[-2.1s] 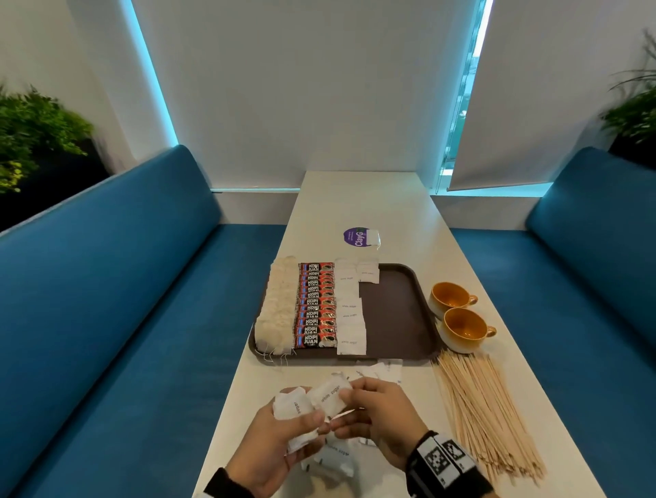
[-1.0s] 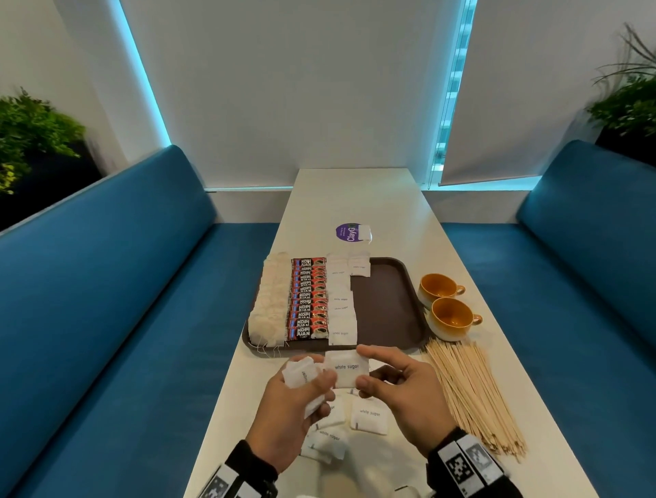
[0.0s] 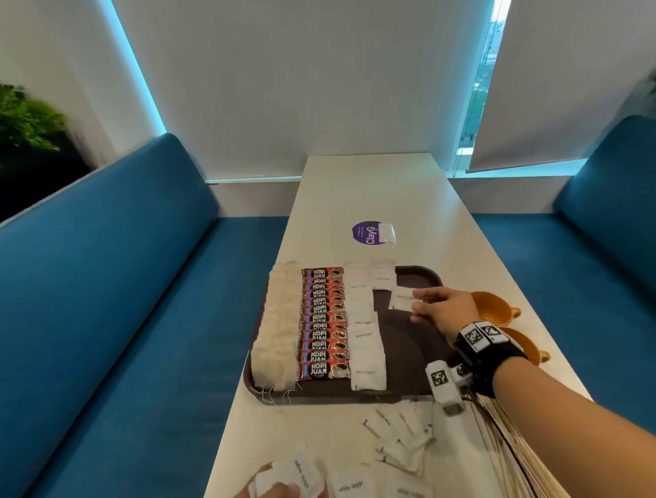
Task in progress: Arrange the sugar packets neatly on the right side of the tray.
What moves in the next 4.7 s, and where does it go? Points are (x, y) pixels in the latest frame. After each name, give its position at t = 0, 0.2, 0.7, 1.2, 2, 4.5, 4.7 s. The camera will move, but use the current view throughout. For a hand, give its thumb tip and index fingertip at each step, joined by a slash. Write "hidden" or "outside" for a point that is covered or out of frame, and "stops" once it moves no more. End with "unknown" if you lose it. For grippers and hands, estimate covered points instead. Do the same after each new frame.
white sugar packet: hidden hidden hidden hidden outside (387, 293) (387, 293)
bunch of white sugar packets: hidden hidden hidden hidden outside hidden (279, 497)

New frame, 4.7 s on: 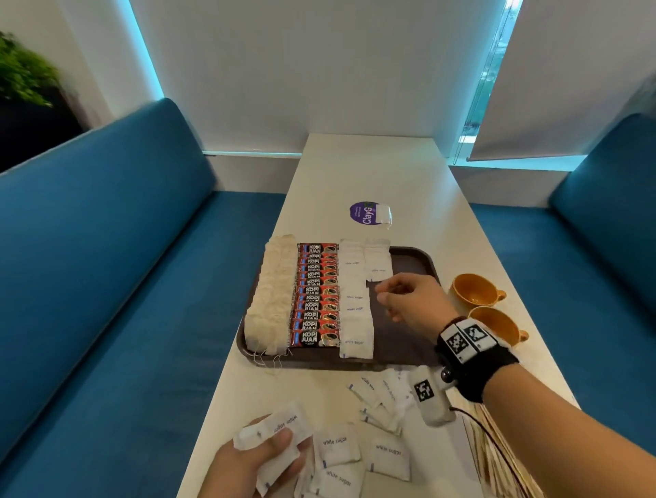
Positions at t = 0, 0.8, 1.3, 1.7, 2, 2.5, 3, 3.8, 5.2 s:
white sugar packet: (288, 424) (386, 425) (352, 461) (354, 462) (368, 455) (357, 454) (347, 448) (381, 274) (383, 281)
white sugar packet: hidden hidden hidden hidden hidden hidden hidden (295, 428) (342, 461)
bunch of white sugar packets: (266, 448) (294, 475) (309, 479) (304, 464) (316, 481) (314, 461) (300, 449) (264, 436) (292, 476)
left hand: (309, 435)/(298, 432) (306, 461)/(313, 437) (345, 486)/(342, 450) (332, 440)/(331, 435) (356, 479)/(347, 462) (355, 474)/(348, 446) (331, 422)/(328, 423) (290, 446)/(294, 434) outside/(337, 462)
right hand: (381, 295)/(379, 292) (401, 426)/(403, 427) (378, 459)/(365, 454) (363, 475)/(362, 435) (380, 445)/(384, 402) (377, 436)/(382, 424) (367, 462)/(361, 429) (395, 281)/(393, 273) (362, 468)/(376, 458)

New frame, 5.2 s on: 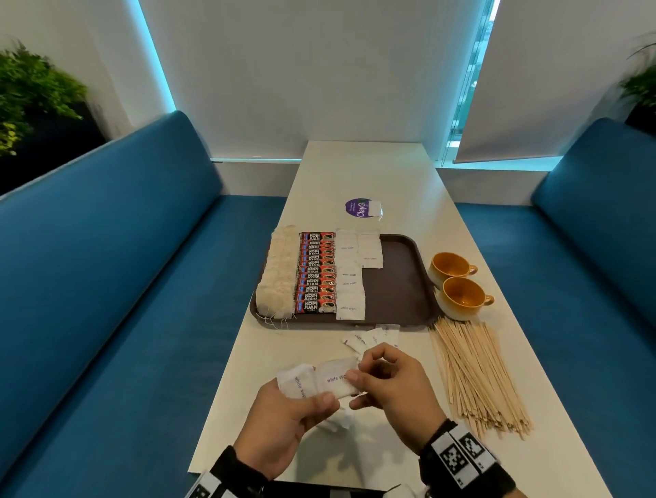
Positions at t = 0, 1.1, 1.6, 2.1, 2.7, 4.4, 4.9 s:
white sugar packet: (336, 377) (382, 270) (371, 262) (371, 262) (371, 262) (371, 262) hidden
white sugar packet: hidden hidden (297, 377) (300, 379) (330, 368) (358, 325) (369, 263)
bunch of white sugar packets: (298, 385) (288, 388) (277, 382) (277, 385) (294, 376) (295, 376) (282, 382)
left hand: (333, 404)/(332, 378) (292, 394)/(303, 380) (299, 400)/(295, 397) (305, 392)/(305, 381) (330, 385)/(328, 372) (305, 375)/(314, 367) unknown
right hand: (351, 378)/(362, 373) (393, 278)/(394, 267) (377, 268)/(376, 261) (382, 257)/(384, 255) (339, 370)/(341, 362) (369, 335)/(366, 312) (379, 266)/(376, 260)

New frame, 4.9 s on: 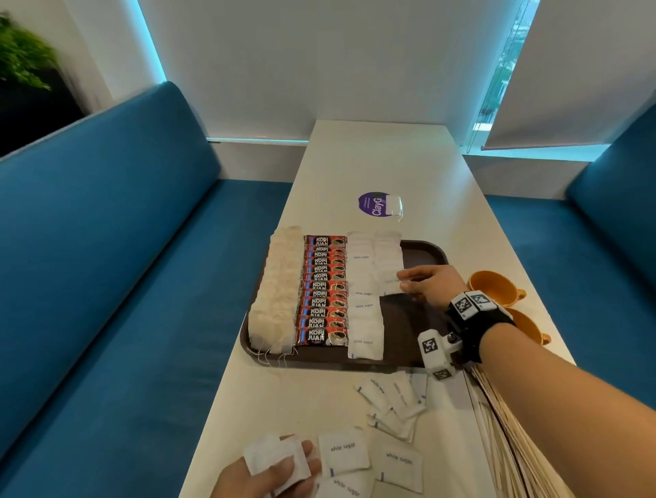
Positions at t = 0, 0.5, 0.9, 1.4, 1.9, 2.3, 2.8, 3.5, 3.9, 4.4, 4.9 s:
white sugar packet: (391, 281) (390, 284) (396, 294) (396, 294) (396, 294) (396, 294) hidden hidden hidden hidden hidden
white sugar packet: hidden (281, 453) (311, 440) (353, 495) (360, 474) (380, 434) (396, 294) stops
white sugar packet: hidden hidden (268, 446) (290, 494) (292, 474) (293, 469) (277, 450) (307, 409) (336, 454) (348, 488) (366, 475)
bunch of white sugar packets: (277, 454) (262, 457) hidden hidden hidden hidden hidden hidden hidden hidden hidden
right hand: (402, 285)/(399, 278) (401, 277)/(403, 274) (362, 390)/(360, 384) outside/(387, 488) outside/(374, 448) (394, 450)/(387, 426) (407, 301)/(404, 290) (371, 324)/(377, 329) (359, 471)/(364, 451) outside (389, 484)/(381, 461)

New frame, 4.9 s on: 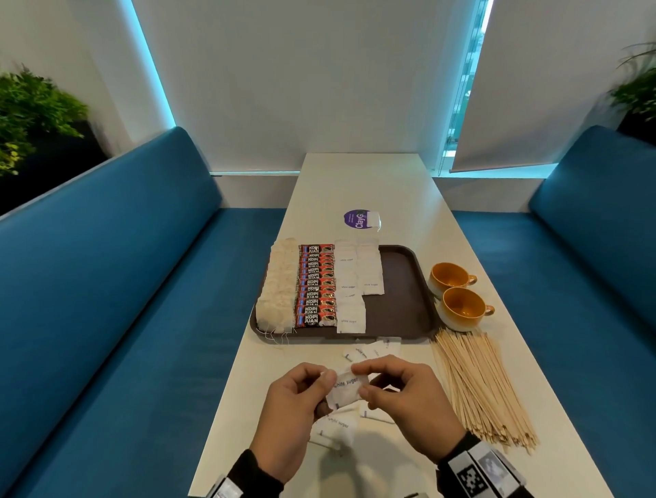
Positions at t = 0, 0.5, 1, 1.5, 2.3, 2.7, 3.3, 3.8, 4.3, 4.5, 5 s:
white sugar packet: (346, 387) (352, 361) (376, 285) (375, 290) stops
pile of white sugar packets: (334, 429) (334, 429) (334, 429) (333, 426) (334, 423) (318, 442) (318, 444) (335, 440) (345, 396) (353, 399) (335, 402)
white sugar packet: (376, 413) (376, 413) (376, 413) (376, 413) (377, 412) (371, 420) (337, 420) (395, 388) (367, 396) hidden hidden
left hand: (334, 374)/(336, 380) (338, 382)/(336, 358) (336, 425)/(334, 393) (332, 426)/(333, 376) (333, 398)/(339, 390) (309, 447)/(312, 428) (311, 459)/(314, 412) (335, 442)/(346, 402) (362, 401)/(353, 387) (357, 385)/(363, 380) (352, 375)/(358, 381)
right hand: (362, 393)/(356, 374) (365, 377)/(362, 350) (384, 292)/(383, 281) (371, 295)/(373, 289) (372, 408)/(372, 387) (367, 418)/(376, 413) (339, 436)/(343, 417) (390, 393)/(392, 385) (370, 402)/(371, 375) (370, 395)/(367, 377) (352, 381)/(369, 380)

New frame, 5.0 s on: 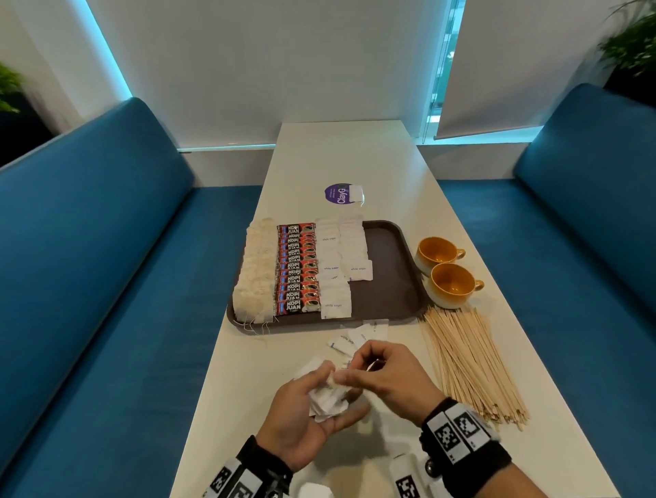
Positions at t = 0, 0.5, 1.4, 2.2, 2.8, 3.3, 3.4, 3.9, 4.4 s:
pile of white sugar packets: (322, 390) (283, 406) (306, 410) (268, 420) (303, 441) (271, 436) (268, 443) (276, 448) (272, 442)
pile of white sugar packets: (358, 338) (343, 372) (349, 405) (348, 393) (310, 421) hidden hidden hidden hidden
white sugar packet: hidden hidden (347, 422) (347, 422) (347, 422) (347, 422) (347, 424) (343, 414) (300, 431)
left hand: (337, 367)/(343, 372) (303, 379)/(302, 378) (315, 425)/(309, 404) (302, 414)/(281, 404) (296, 399)/(334, 396) (298, 433)/(293, 397) (288, 417)/(286, 402) (292, 421)/(290, 406) (290, 434)/(291, 400)
right hand: (337, 375)/(355, 371) (346, 382)/(340, 350) (355, 389)/(358, 380) (352, 392)/(357, 376) (307, 443)/(320, 411) (343, 432)/(337, 388) (348, 452)/(329, 407) (344, 396)/(342, 392) (289, 437)/(290, 428)

